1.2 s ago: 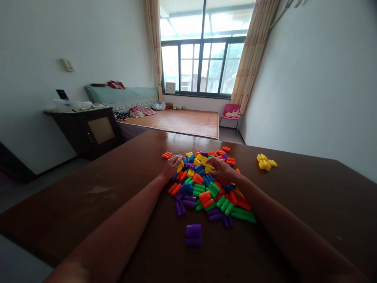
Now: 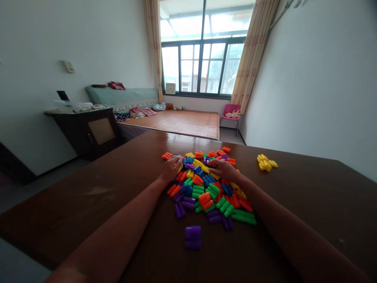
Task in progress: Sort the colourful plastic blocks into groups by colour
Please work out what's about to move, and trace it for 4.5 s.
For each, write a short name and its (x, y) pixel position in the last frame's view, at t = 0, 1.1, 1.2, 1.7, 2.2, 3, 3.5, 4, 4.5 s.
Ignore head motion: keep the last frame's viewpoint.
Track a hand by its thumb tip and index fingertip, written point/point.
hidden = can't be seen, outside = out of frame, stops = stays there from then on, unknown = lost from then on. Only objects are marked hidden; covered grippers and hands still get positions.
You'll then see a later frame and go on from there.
orange plastic block: hidden hidden hidden hidden (236, 174) (234, 168) (267, 176) (245, 176) hidden
left hand: (182, 160)/(185, 161) (181, 155)/(183, 155) (178, 154)/(179, 159) (184, 165)/(186, 166) (177, 159)/(180, 160) (179, 161)/(181, 163) (180, 162)/(181, 164) (179, 158)/(179, 161) (176, 158)/(178, 161)
right hand: (210, 169)/(207, 165) (213, 165)/(208, 158) (213, 167)/(209, 161) (217, 162)/(212, 161) (229, 161)/(230, 161) (236, 169)/(236, 166) (270, 179)/(267, 173) (253, 175)/(249, 173) (211, 173)/(210, 170)

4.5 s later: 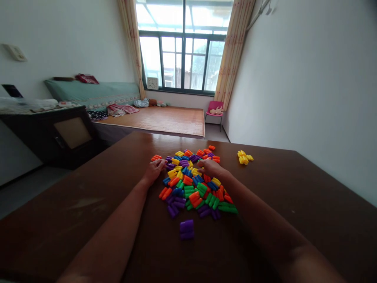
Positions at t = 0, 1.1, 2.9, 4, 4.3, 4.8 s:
yellow plastic block: (196, 171) (255, 168) hidden hidden hidden hidden
yellow plastic block: (180, 154) (180, 154) hidden (252, 163) stops
right hand: (199, 172)/(198, 169) (258, 167)/(260, 166) unknown

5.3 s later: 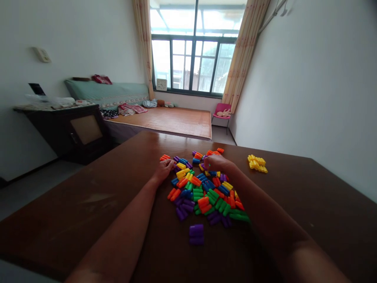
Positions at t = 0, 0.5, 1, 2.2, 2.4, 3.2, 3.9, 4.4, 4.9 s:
yellow plastic block: (183, 173) (185, 172) (262, 163) (262, 165) stops
yellow plastic block: hidden hidden hidden (185, 165) (185, 165) (185, 165) (184, 166) (275, 160) (272, 169)
right hand: (207, 166)/(208, 167) (186, 174)/(184, 171) (260, 157)/(262, 160) (264, 168)/(265, 164) (267, 171)/(270, 168) (213, 170)/(210, 163) (183, 169)/(182, 164) (269, 159)/(273, 158) (274, 172)/(272, 168)

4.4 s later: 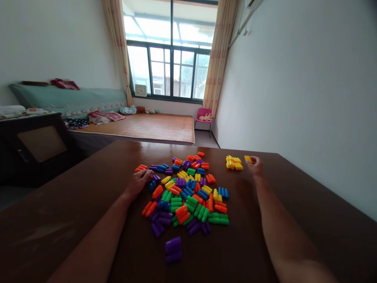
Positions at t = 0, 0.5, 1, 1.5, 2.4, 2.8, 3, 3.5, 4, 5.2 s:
yellow plastic block: (248, 159) (247, 167) (247, 168) (246, 168) hidden hidden hidden hidden hidden hidden
yellow plastic block: (217, 196) (217, 196) (217, 196) (217, 196) (239, 170) (235, 166) (233, 163) (233, 163) (233, 163) hidden
blue plastic block: (223, 193) (223, 193) (223, 193) (223, 193) (225, 164) (216, 154) (216, 154) (201, 158) hidden hidden
yellow plastic block: hidden hidden hidden hidden hidden hidden hidden hidden (263, 168) (245, 165)
right hand: (244, 159)/(247, 158) (249, 170)/(248, 166) (230, 161)/(227, 158) (204, 191)/(204, 184) (236, 169)/(233, 167) unknown

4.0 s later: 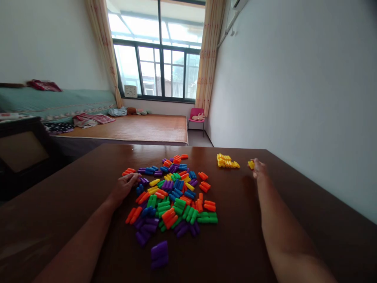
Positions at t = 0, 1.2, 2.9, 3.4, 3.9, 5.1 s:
yellow plastic block: (252, 164) (235, 162) hidden (229, 162) (229, 162) hidden
yellow plastic block: hidden hidden (167, 179) (167, 179) (167, 173) (233, 168)
right hand: (247, 155)/(247, 158) (238, 165)/(234, 159) (221, 157)/(219, 150) (164, 175)/(164, 173) (169, 174)/(171, 169) (188, 179)/(188, 179)

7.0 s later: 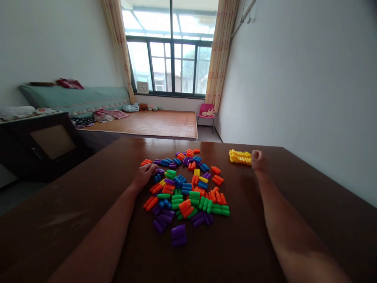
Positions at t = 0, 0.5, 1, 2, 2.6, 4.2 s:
orange plastic block: (218, 180) hidden hidden (206, 184) (218, 178) hidden
left hand: (157, 165)/(158, 168) (156, 165)/(158, 169) (154, 164)/(158, 167) (156, 165)/(159, 174) (152, 166)/(148, 178) (155, 166)/(156, 178)
right hand: (252, 152)/(250, 153) (205, 170)/(203, 165) (200, 220)/(181, 197) (208, 196)/(205, 180) (223, 178)/(222, 176) (194, 162)/(196, 158)

